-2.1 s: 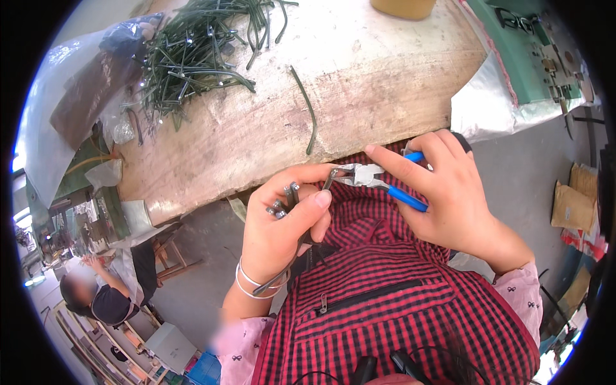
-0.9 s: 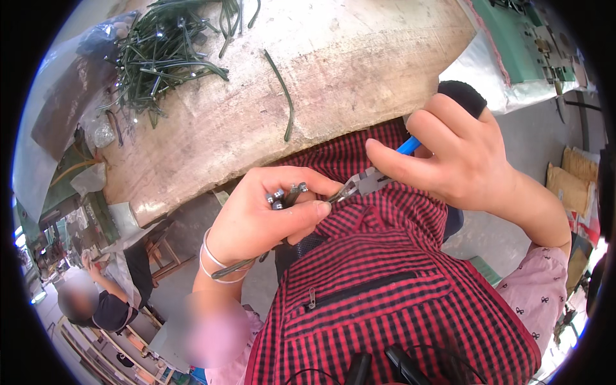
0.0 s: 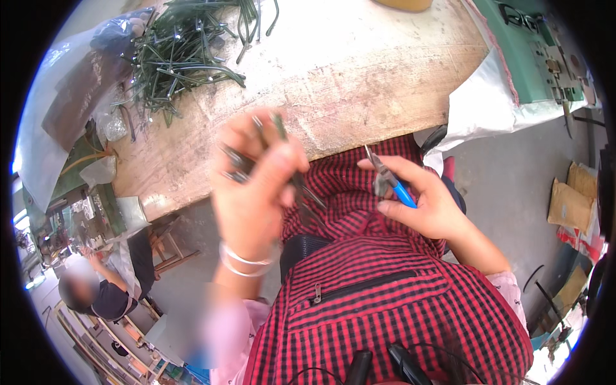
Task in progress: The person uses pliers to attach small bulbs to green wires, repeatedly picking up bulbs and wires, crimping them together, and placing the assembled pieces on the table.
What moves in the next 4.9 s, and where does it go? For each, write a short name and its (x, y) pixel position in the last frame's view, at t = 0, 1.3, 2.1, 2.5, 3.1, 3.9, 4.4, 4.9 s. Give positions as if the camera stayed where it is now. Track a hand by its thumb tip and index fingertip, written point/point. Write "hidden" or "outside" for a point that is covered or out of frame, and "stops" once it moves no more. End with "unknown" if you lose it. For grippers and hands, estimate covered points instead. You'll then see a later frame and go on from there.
blue-handled pliers: (390, 179) (362, 179) (390, 201) (386, 196) (386, 196) (380, 205) (374, 174) (383, 183)
bunch of green metal-tipped strips: (250, 168) (272, 205) (292, 217) (290, 214) (271, 156) (253, 93) (277, 205) (280, 199)
green metal-tipped strip: (292, 164) (291, 234) (283, 255) (280, 255) hidden hidden hidden hidden
green metal-tipped strip: hidden hidden hidden hidden hidden hidden (295, 237) (274, 240)
left hand: (281, 140)/(271, 117) (311, 188)/(319, 174) (338, 237)/(346, 221) (333, 224)/(342, 217) outside (273, 90)/(260, 81) (313, 198)/(320, 168) (325, 210)/(336, 195)
right hand: (382, 206)/(367, 161) (388, 194)/(359, 154) (416, 187)/(382, 177) (411, 182)/(381, 168) (380, 205)/(369, 176) (370, 240)/(354, 206) (387, 210)/(368, 154) (420, 173)/(381, 163)

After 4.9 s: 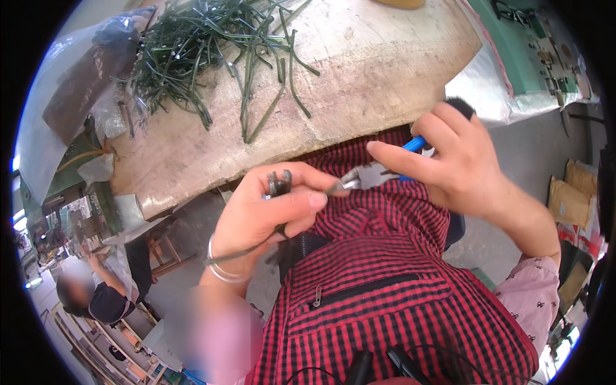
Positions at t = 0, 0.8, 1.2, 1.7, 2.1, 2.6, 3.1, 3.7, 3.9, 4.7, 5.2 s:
blue-handled pliers: (385, 171) (393, 182) (429, 153) (397, 187) (378, 169) (381, 173) (388, 195) (398, 202) (404, 180) (372, 159) (396, 182)
bunch of green metal-tipped strips: (279, 189) (291, 194) (256, 189) (158, 162) (283, 205) (276, 197) (290, 216) (310, 227) (292, 73) (280, 190) (295, 198)
green metal-tipped strip: (273, 102) (273, 102) (273, 102) (285, 168) (298, 232) (275, 240) (283, 249) hidden hidden hidden hidden
green metal-tipped strip: hidden hidden hidden hidden hidden hidden hidden hidden hidden (298, 227) (279, 243)
left hand: (326, 199)/(337, 185) (334, 209)/(347, 198) (271, 166)/(274, 159) (171, 138)/(172, 131) (313, 182)/(327, 160) (317, 199)/(333, 182) (330, 233)/(341, 215) (349, 225)/(356, 211) (318, 69)/(293, 67) (318, 176)/(323, 149) (335, 216)/(349, 204)
right hand: (421, 161)/(382, 150) (421, 165)/(384, 153) (426, 174)/(413, 131) (406, 207)/(387, 172) (384, 192)/(363, 142) (421, 166)/(376, 146) (423, 178)/(384, 171) (415, 195)/(387, 173) (412, 199)/(388, 167) (397, 174)/(366, 130) (425, 164)/(390, 153)

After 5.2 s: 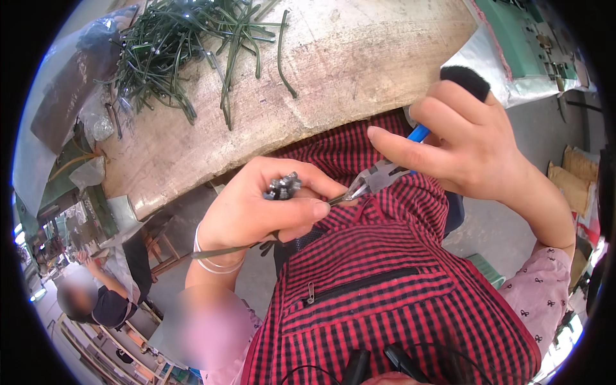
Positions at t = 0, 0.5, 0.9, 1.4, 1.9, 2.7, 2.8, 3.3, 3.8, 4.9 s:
blue-handled pliers: (390, 170) (384, 173) (423, 148) (376, 199) (353, 151) (389, 179) (389, 179) (392, 181) (393, 169) (387, 168)
bunch of green metal-tipped strips: (282, 191) (279, 191) (263, 157) (247, 52) (263, 182) (291, 204) (290, 205) (290, 200) (284, 30) (284, 184)
green metal-tipped strip: hidden hidden hidden (283, 54) (280, 222) (272, 250) (272, 249) (280, 241) hidden hidden
left hand: (325, 208)/(340, 195) (323, 203)/(337, 188) (298, 139)/(305, 129) (265, 31)/(254, 26) (301, 170)/(304, 143) (335, 223)/(344, 201) (334, 223)/(343, 200) (333, 211)/(343, 197) (289, 40)/(271, 40) (323, 199)/(336, 189)
right hand: (421, 149)/(382, 138) (409, 157)/(379, 143) (409, 185)/(395, 150) (374, 247)/(355, 194) (386, 165)/(358, 119) (434, 149)/(389, 143) (433, 153)/(392, 144) (423, 157)/(391, 144) (405, 180)/(387, 148) (421, 149)/(371, 138)

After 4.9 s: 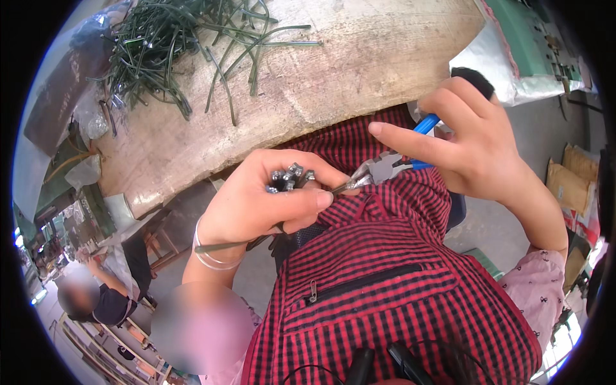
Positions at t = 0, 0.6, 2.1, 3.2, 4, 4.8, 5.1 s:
blue-handled pliers: (395, 165) (397, 174) (374, 135) (385, 177) (408, 146) (351, 159) (379, 174)
bunch of green metal-tipped strips: (287, 182) (280, 194) (269, 182) (273, 199) hidden (245, 198) (264, 200)
green metal-tipped strip: hidden hidden (295, 222) (272, 243) hidden hidden hidden
green metal-tipped strip: hidden hidden hidden hidden hidden (269, 234) (259, 249)
left hand: (329, 198)/(341, 187) (330, 216)/(343, 191) (314, 167)/(317, 132) (322, 210)/(334, 188) (188, 54)/(183, 43) (290, 183)/(296, 155) (309, 215)/(326, 199)
right hand: (429, 145)/(379, 133) (424, 158)/(382, 144) (401, 153)/(368, 103) (413, 160)/(377, 147) (400, 197)/(368, 144) (393, 168)/(344, 127) (422, 144)/(369, 139)

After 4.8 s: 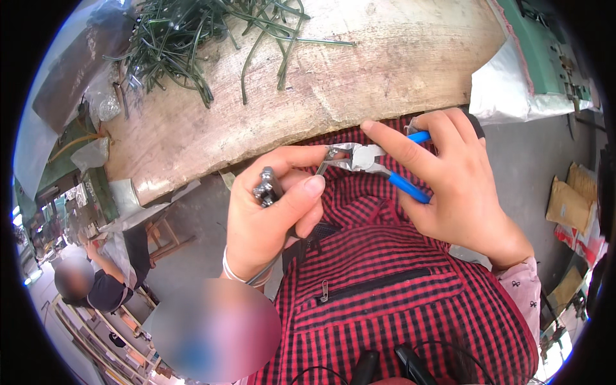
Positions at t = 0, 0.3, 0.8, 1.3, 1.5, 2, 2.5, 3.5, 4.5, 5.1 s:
blue-handled pliers: (377, 161) (405, 178) (408, 185) (439, 132) (407, 157) (408, 156) (384, 162) (399, 187) (436, 154) (414, 181)
bunch of green metal-tipped strips: (269, 191) (290, 194) (292, 202) (215, 182) (275, 76) (262, 158) (277, 186) (306, 208) (263, 176) hidden
green metal-tipped strip: (292, 229) (281, 244) (292, 245) hidden hidden hidden hidden hidden hidden hidden
green metal-tipped strip: (291, 48) (291, 48) (291, 48) (291, 48) (294, 71) (309, 186) (296, 232) (288, 255) hidden hidden
green metal-tipped strip: (313, 41) (313, 41) (313, 41) (313, 41) (313, 41) (313, 41) (313, 41) (313, 41) (313, 41) (311, 121)
left hand: (318, 179)/(325, 152) (335, 213)/(352, 198) (341, 220)/(352, 198) (272, 152)/(286, 123) (253, 67)/(284, 52) (302, 143)/(305, 115) (323, 182)/(330, 149) (338, 225)/(353, 205) (255, 180)/(253, 163) (328, 9)/outside
right hand: (415, 173)/(375, 128) (445, 152)/(400, 143) (425, 167)/(397, 156) (424, 165)/(413, 131) (410, 186)/(393, 153) (403, 190)/(396, 141) (420, 174)/(382, 127) (431, 152)/(386, 147) (419, 170)/(419, 131) (399, 204)/(388, 169)

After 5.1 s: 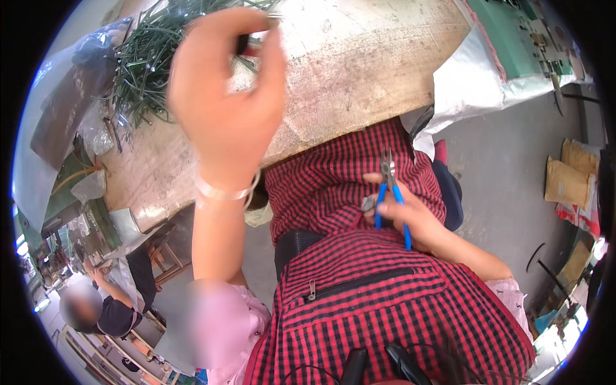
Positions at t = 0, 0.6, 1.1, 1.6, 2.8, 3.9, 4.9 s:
blue-handled pliers: (390, 188) (349, 163) (372, 190) (373, 177) (353, 153) (380, 168) (370, 168)
green metal-tipped strip: (275, 158) (283, 237) (264, 258) (264, 250) (261, 197) (272, 192) (245, 212)
green metal-tipped strip: (216, 96) (216, 96) (216, 96) (216, 96) (275, 225) (267, 233) hidden
left hand: (272, 42)/(264, 32) (296, 188)/(301, 159) (314, 233)/(326, 216) (313, 215)/(324, 197) (295, 177)/(299, 144) (316, 198)/(331, 182) (281, 179)/(282, 138)
right hand: (376, 212)/(364, 178) (383, 169)/(344, 132) (407, 157)/(358, 160) (408, 159)/(372, 149) (379, 168)/(346, 127) (408, 155)/(373, 143) (384, 195)/(355, 148)

